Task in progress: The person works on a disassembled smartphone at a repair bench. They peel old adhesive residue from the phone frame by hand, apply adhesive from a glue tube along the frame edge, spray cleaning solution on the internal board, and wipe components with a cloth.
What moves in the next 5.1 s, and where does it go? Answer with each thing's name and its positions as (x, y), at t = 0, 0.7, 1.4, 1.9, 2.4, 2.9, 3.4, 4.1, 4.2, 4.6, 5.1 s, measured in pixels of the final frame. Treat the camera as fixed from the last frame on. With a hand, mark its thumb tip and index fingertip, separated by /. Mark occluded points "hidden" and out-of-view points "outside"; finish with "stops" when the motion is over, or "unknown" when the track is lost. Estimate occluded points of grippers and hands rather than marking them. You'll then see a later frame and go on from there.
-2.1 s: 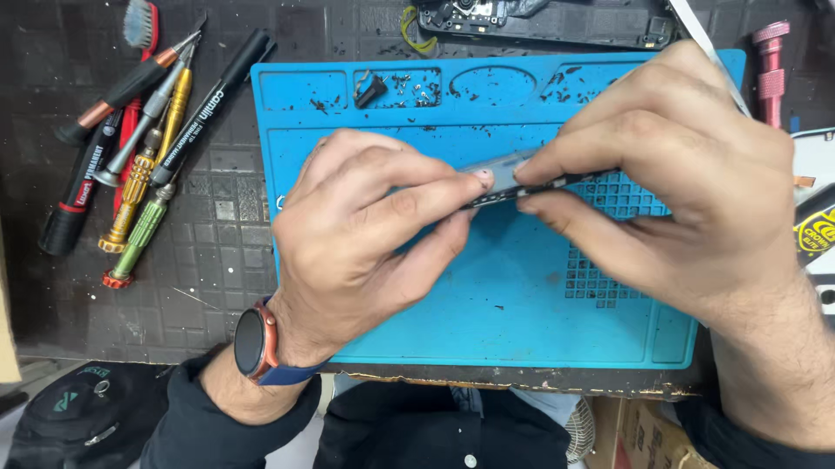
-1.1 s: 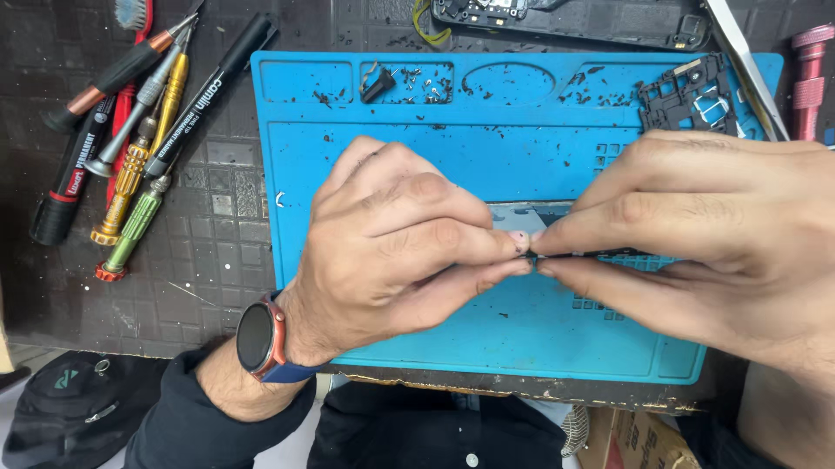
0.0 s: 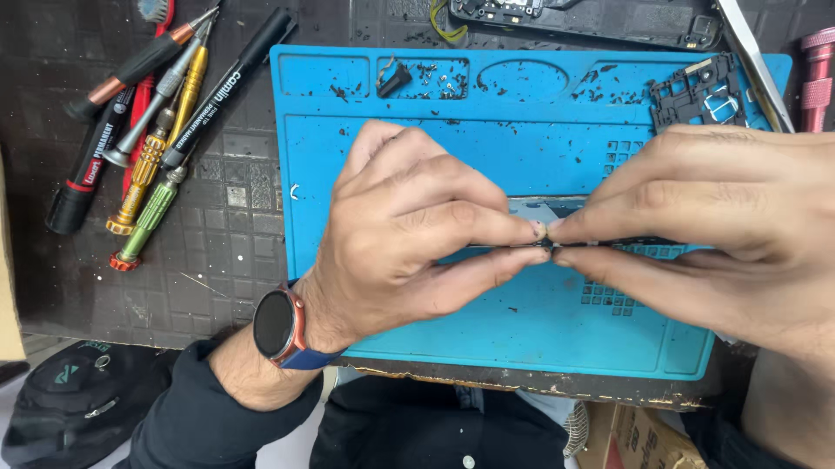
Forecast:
disassembled smartphone frame: (548, 221) (549, 224) (574, 237) (538, 133) (551, 145) (561, 153) (525, 171) (471, 196) (470, 206) (437, 195) (434, 191)
metal tweezers: (753, 59) (753, 59) (753, 59) (753, 59) (753, 59) (753, 59) (753, 59) (753, 59) (753, 59) (753, 59) (802, 45)
left hand: (532, 256)/(517, 236) (530, 260)/(517, 224) (476, 241)/(511, 171) (468, 219)/(465, 140) (491, 234)/(485, 155) (494, 223)/(493, 151) (512, 283)/(498, 90) (459, 230)/(544, 154) (469, 234)/(548, 164) (452, 241)/(533, 136) (455, 223)/(529, 139)
right hand: (568, 254)/(564, 219) (569, 252)/(565, 217) (634, 267)/(618, 299) (658, 144)/(679, 40) (614, 202)/(586, 173) (623, 221)/(601, 182) (603, 271)/(560, 197) outside outside (803, 98)/(815, 81) (828, 98)/outside

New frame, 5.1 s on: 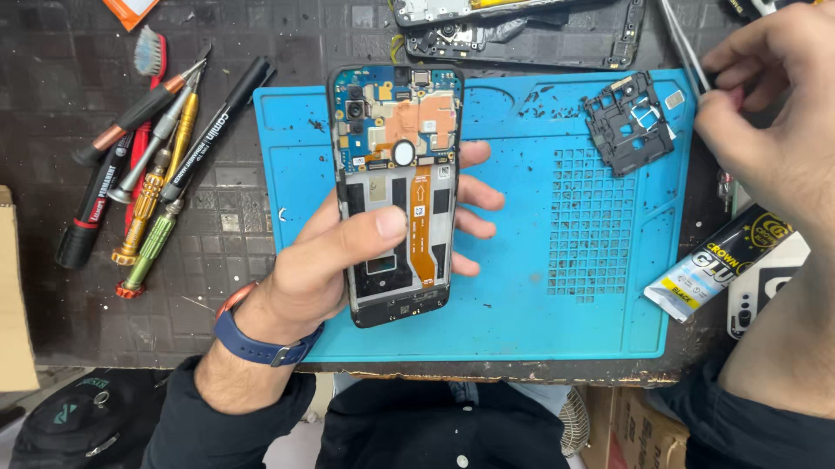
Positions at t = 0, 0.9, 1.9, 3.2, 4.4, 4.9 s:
disassembled smartphone frame: (395, 195) (447, 226) (358, 220) (463, 220) (468, 247) (468, 247)
metal tweezers: (686, 59) (703, 41) hidden outside (737, 211) (637, 248)
black and yellow glue tube: (720, 261) (720, 261) (720, 261) (780, 263) (641, 248) (606, 242)
left hand: (407, 216)/(471, 149) (438, 236)/(487, 195) (358, 251)/(411, 174) (440, 234)/(451, 177) (380, 126)/(363, 80) (429, 177)/(428, 146)
right hand: (724, 97)/(734, 81) (721, 78)/(740, 82) (749, 110)/(784, 104) (693, 246)/(791, 271) (606, 288)/(676, 266) (590, 273)/(638, 239)

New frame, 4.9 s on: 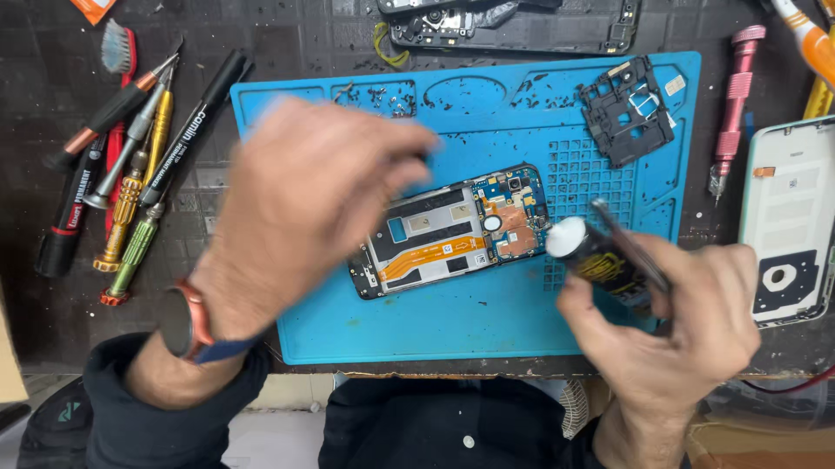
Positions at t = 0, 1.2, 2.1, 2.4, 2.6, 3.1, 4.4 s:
metal tweezers: (637, 254) (563, 257) hidden hidden hidden (801, 166) (526, 241)
black and yellow glue tube: (603, 264) (554, 259) (685, 291) hidden hidden hidden hidden
left hand: (419, 178)/(416, 147) (475, 244)/(487, 212) (492, 299)/(510, 210) (482, 301)/(495, 200) (470, 310)/(493, 204) (469, 314)/(502, 224) (489, 302)/(485, 280)
right hand: (588, 271)/(637, 237) (551, 274)/(576, 231) (641, 291)/(692, 260) unknown

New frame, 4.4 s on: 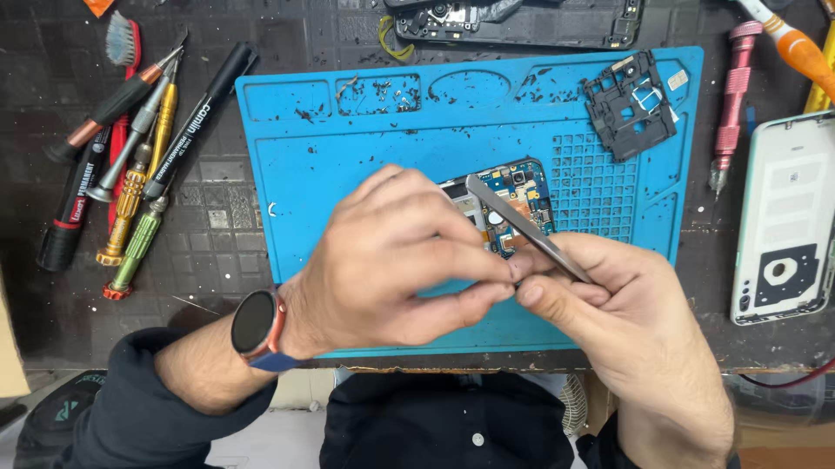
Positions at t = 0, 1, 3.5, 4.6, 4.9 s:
metal tweezers: (532, 232) (638, 219) (581, 161) stops
tiny black phone component: (514, 284) hidden (437, 232) hidden hidden
left hand: (499, 288)/(496, 265) (473, 246)/(473, 232) (422, 225)/(418, 218) (430, 215)/(433, 219) (449, 241)/(440, 223)
right hand: (529, 288)/(515, 265) (645, 263)/(657, 257) outside (455, 230)/(483, 203) (477, 240)/(483, 207)

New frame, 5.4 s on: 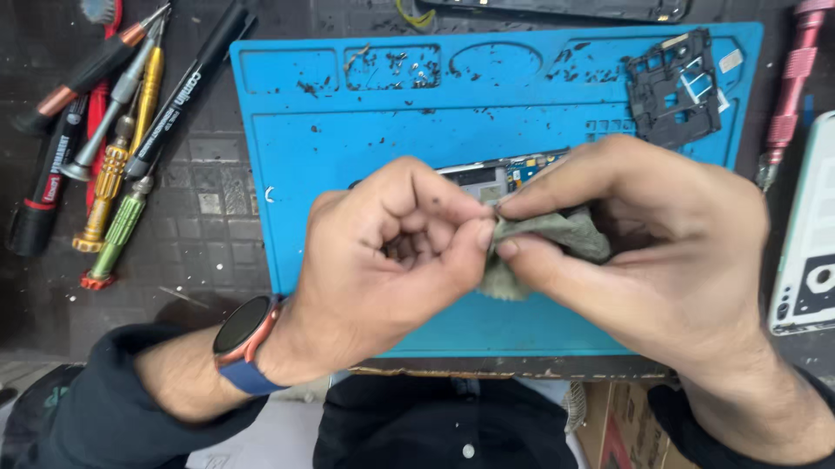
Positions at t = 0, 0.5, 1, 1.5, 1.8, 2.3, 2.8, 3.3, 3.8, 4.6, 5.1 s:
gray-green cloth: (541, 244) (575, 231) (523, 241) (538, 239) (550, 250) (551, 249) (556, 239) (546, 239) (542, 242) (538, 244) (546, 231)
left hand: (485, 236)/(472, 219) (470, 223)/(458, 223) (470, 216)/(458, 216) (484, 235)/(465, 227) (490, 250)/(473, 233) (483, 239)/(481, 233) (476, 221)/(474, 217) (483, 231)/(473, 217) (488, 247)/(471, 223) (490, 248)/(472, 235) (466, 207)/(454, 218)
right hand: (518, 246)/(530, 205) (553, 209)/(585, 173) (493, 219)/(526, 207) (495, 226)/(528, 198) (501, 236)/(538, 210) (503, 228)/(540, 202) (527, 216)/(563, 193) (509, 227)/(540, 194) (524, 237)/(526, 204) (525, 242)/(532, 209) (514, 218)/(552, 204)

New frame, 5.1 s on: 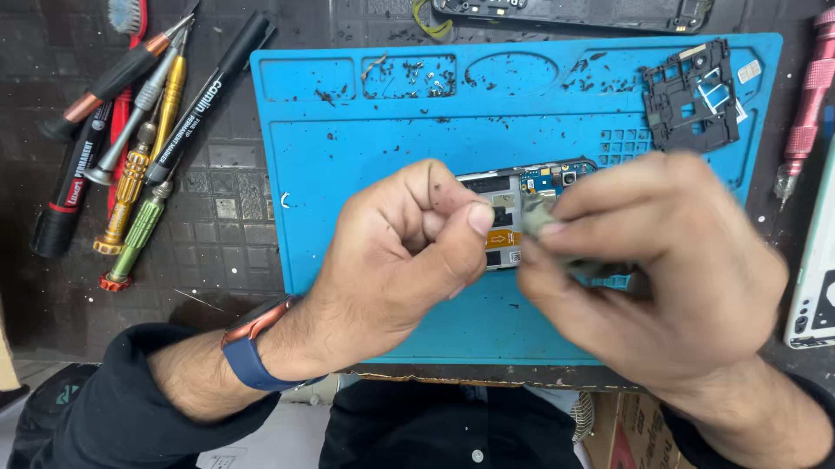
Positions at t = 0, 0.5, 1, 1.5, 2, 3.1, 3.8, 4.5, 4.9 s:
gray-green cloth: (561, 248) (511, 202) (529, 199) (512, 204) (508, 204) (556, 221) (538, 242) (521, 223) (520, 219)
left hand: (479, 221)/(466, 231) (485, 230)/(475, 244) (478, 228)/(463, 236) (482, 223)/(467, 240) (478, 227)/(469, 244) (479, 221)/(462, 242) (505, 264)/(473, 244) (488, 252)/(479, 239) (489, 259)/(472, 251)
right hand: (528, 233)/(568, 221) (507, 230)/(522, 219) (529, 214)/(539, 192) (523, 241)/(518, 215) (518, 255)/(516, 225) (564, 221)/(621, 190) (522, 244)/(537, 210) (533, 235)/(522, 231) (515, 234)/(558, 208)

